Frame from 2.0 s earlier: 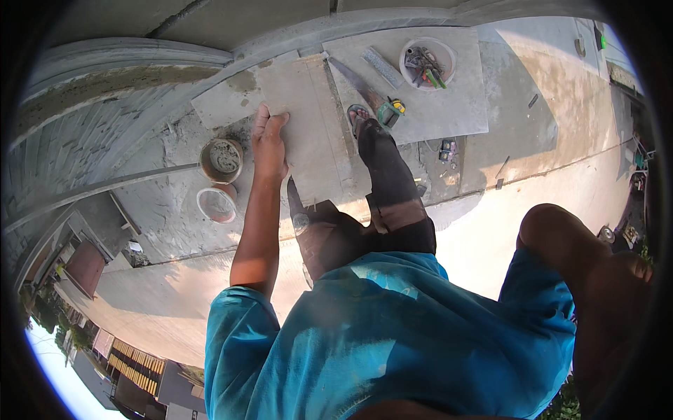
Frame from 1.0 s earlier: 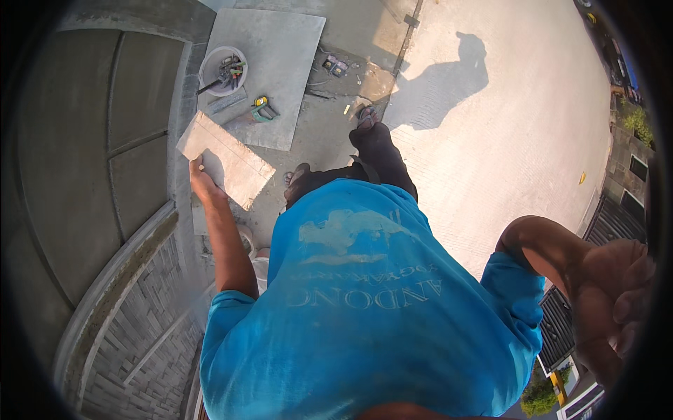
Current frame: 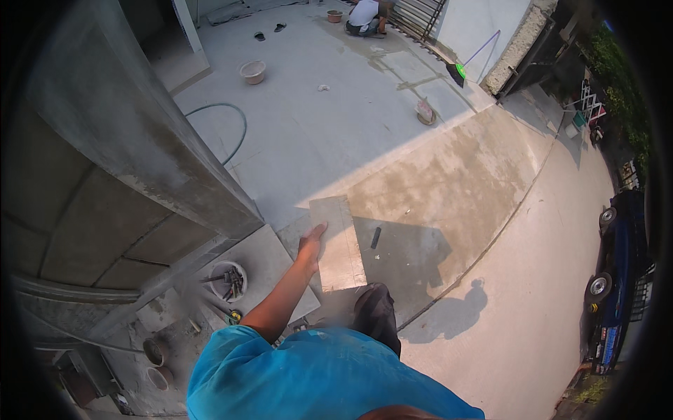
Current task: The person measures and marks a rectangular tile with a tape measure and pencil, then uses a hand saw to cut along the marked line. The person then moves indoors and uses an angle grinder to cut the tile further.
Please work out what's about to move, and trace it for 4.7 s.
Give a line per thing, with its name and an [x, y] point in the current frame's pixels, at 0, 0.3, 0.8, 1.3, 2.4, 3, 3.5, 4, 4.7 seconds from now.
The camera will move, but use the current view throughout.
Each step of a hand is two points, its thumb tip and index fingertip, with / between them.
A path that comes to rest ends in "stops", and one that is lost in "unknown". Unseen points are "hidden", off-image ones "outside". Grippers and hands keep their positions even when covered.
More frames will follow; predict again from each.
rectangular beige tile: [338, 243] [320, 182] [255, 143] [216, 72] [151, 58] [139, 47] [132, 41] [135, 37] [129, 40]
left hand: [324, 223]/[328, 225] [306, 166]/[313, 170] [243, 138]/[250, 140] [204, 71]/[207, 77] [145, 59]/[147, 65] [132, 47]/[133, 52] [127, 40]/[129, 43] [128, 37]/[132, 40] [125, 42]/[127, 41]
right hand: [412, 364]/[410, 365] [422, 284]/[422, 283] [340, 55]/[340, 55] [358, 111]/[359, 113] [237, 46]/[237, 47] [170, 27]/[168, 28] [182, 34]/[182, 34] [177, 29]/[178, 30] [169, 24]/[170, 24]

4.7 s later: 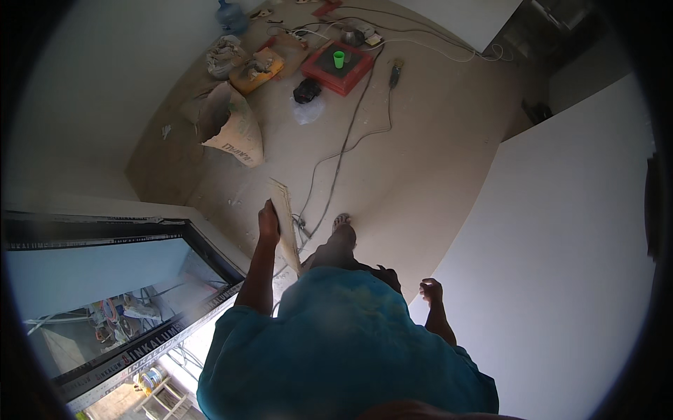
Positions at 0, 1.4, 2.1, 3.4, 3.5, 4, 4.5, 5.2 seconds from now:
rectangular beige tile: [284, 226] [384, 136] [423, 161] [368, 153] [373, 148] [407, 112] [426, 45] hidden
teal corded angle grinder: [395, 72] [395, 72] [395, 72] [409, 66] [409, 62] [421, 37] [459, 31] [512, 27]
left hand: [269, 199]/[281, 202] [372, 126]/[373, 128] [402, 155]/[396, 164] [342, 155]/[342, 157] [345, 151]/[345, 152] [379, 100]/[382, 106] [437, 38]/[436, 46] [414, 19]/[415, 22]
right hand: [419, 283]/[421, 280] [478, 119]/[475, 116] [420, 85]/[421, 87] [410, 69]/[412, 70] [411, 68]/[411, 69] [426, 46]/[420, 54] [452, 42]/[441, 44] [509, 34]/[502, 31]

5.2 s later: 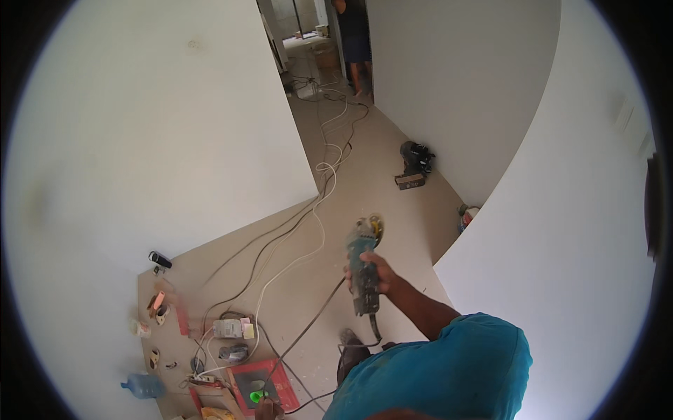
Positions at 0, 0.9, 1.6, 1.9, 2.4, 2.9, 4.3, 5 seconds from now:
rectangular beige tile: hidden [264, 316] [336, 189] [359, 134] [331, 111] [321, 87] [295, 85] [290, 54]
teal corded angle grinder: [364, 268] [413, 177] [430, 124] [405, 111] [369, 105] [359, 82] [343, 49] [321, 41]
left hand: [276, 395]/[279, 389] [258, 292]/[262, 298] [341, 174]/[345, 174] [373, 116]/[382, 130] [339, 101]/[347, 102] [323, 81]/[333, 79] [293, 80]/[295, 79] [289, 50]/[290, 52]
right hand: [362, 255]/[348, 257] [416, 179]/[402, 174] [431, 135]/[425, 124] [402, 123]/[394, 117] [369, 107]/[360, 105] [356, 82]/[350, 84] [337, 42]/[335, 45] [324, 34]/[321, 37]

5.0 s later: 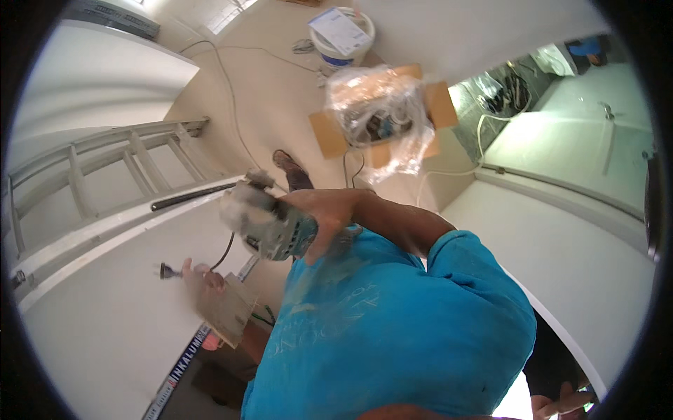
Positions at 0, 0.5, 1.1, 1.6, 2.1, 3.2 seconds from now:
rectangular beige tile: [224, 308] [121, 161] [116, 6] outside outside [83, 52]
teal corded angle grinder: [273, 223] [202, 55] outside outside outside [94, 14]
left hand: [187, 278]/[189, 264] [112, 111]/[127, 100] outside outside outside [73, 67]/[74, 69]
right hand: [311, 266]/[273, 231] [186, 83]/[184, 68] outside outside outside [95, 14]/[96, 19]

